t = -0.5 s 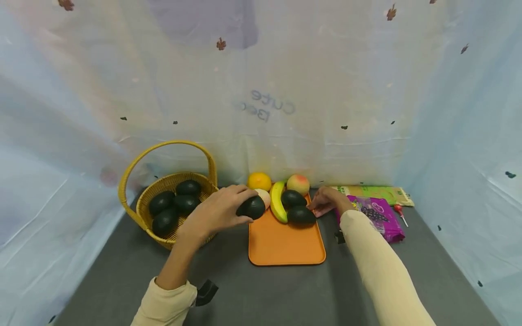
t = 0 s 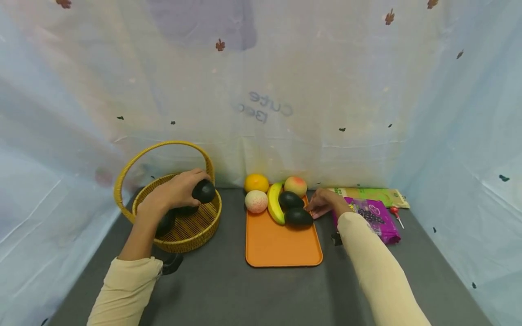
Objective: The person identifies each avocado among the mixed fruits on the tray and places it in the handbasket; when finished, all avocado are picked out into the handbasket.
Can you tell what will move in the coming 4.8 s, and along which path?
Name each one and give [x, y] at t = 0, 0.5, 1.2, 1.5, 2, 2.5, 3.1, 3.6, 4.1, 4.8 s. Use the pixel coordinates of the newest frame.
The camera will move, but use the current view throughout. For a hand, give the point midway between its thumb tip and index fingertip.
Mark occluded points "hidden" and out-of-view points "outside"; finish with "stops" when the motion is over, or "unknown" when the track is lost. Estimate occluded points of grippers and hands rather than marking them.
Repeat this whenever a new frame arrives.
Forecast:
dark green avocado: [203, 191] [205, 205] stops
left hand: [203, 194] [204, 207] [201, 204] [202, 207] [204, 202] [204, 199] [245, 199] [293, 216] [299, 226] [300, 224]

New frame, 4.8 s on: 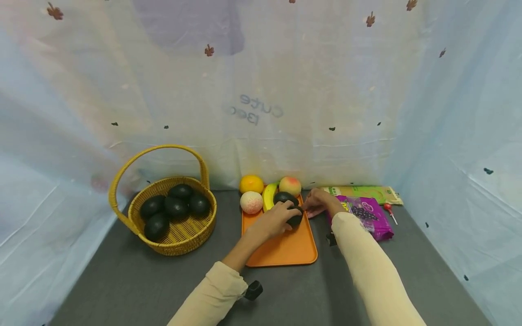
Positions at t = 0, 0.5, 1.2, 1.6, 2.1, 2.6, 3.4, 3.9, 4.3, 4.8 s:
dark green avocado: [292, 217] [288, 215] [239, 211] [196, 210] [176, 226] [175, 230] stops
left hand: [293, 223] [290, 221] [241, 216] [197, 212] [177, 229] [175, 234] [174, 233] [186, 218] [224, 203] [264, 197]

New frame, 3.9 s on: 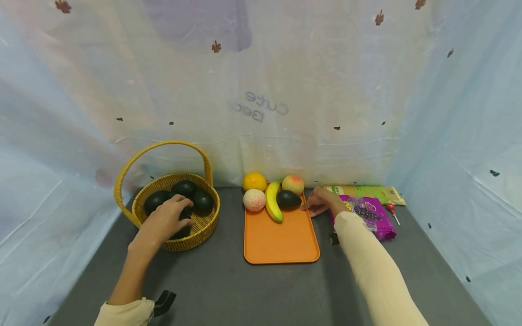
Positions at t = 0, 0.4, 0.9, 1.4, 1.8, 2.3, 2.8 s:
left hand: [190, 215] [228, 201] [268, 195] [289, 197] [291, 203] [290, 202] [287, 194]

